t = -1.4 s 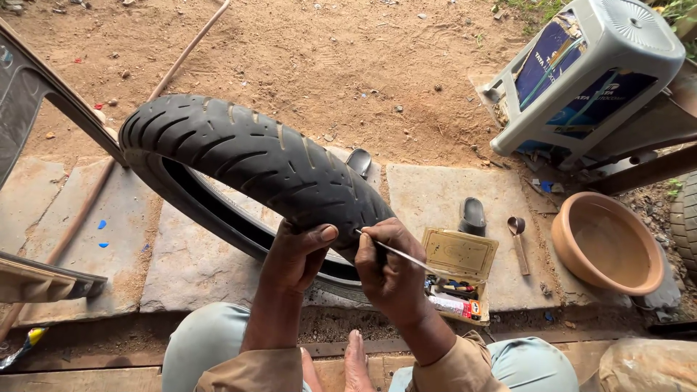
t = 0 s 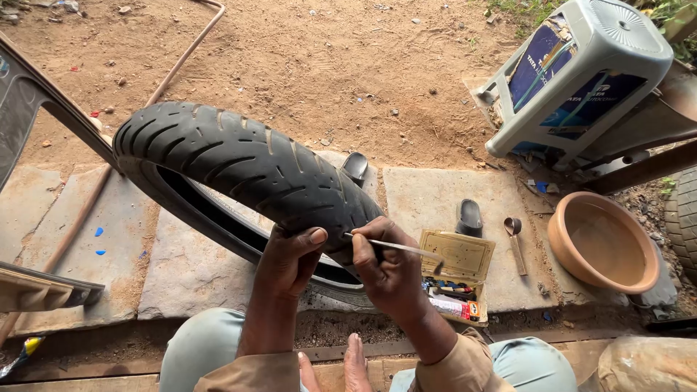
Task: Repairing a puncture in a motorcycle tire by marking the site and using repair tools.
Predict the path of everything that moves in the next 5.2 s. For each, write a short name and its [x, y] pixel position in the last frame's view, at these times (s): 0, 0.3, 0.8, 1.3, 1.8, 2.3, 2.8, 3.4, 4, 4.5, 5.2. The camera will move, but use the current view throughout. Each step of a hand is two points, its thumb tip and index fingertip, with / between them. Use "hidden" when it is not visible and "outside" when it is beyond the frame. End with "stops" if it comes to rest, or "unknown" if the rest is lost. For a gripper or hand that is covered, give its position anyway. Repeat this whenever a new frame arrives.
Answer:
thin bent metal probe tool: [396, 246] [403, 238] [394, 247] [404, 233] [406, 232] [403, 238] [390, 264] [397, 258] [404, 250] [407, 246] [405, 252]

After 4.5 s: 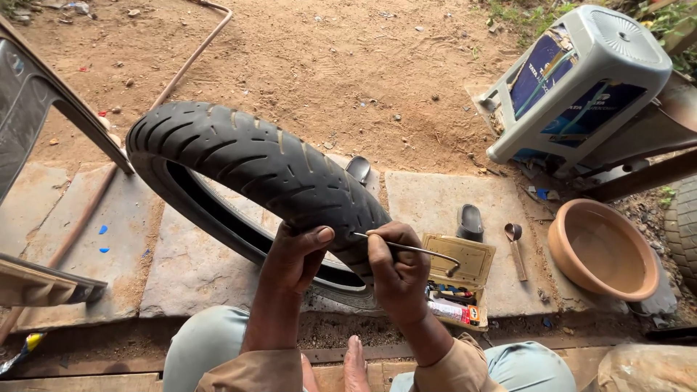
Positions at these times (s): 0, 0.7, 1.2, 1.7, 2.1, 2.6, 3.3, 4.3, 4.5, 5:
thin bent metal probe tool: [408, 247] [407, 253] [415, 230] [397, 217] [401, 222] [407, 222] [411, 230] [411, 263] [398, 274] [396, 243]
left hand: [327, 233]/[331, 205] [329, 234]/[332, 206] [326, 233]/[330, 203] [326, 235]/[330, 203] [322, 231]/[327, 199] [322, 231]/[326, 200] [323, 232]/[328, 201] [303, 208]/[306, 184] [293, 202]/[300, 179] [307, 211]/[317, 188]
right hand: [377, 240]/[373, 240] [376, 242]/[371, 240] [382, 233]/[378, 234] [365, 232]/[366, 237] [369, 231]/[365, 231] [369, 232]/[366, 234] [369, 236]/[366, 236] [384, 258]/[378, 251] [376, 264]/[367, 255] [373, 235]/[363, 228]

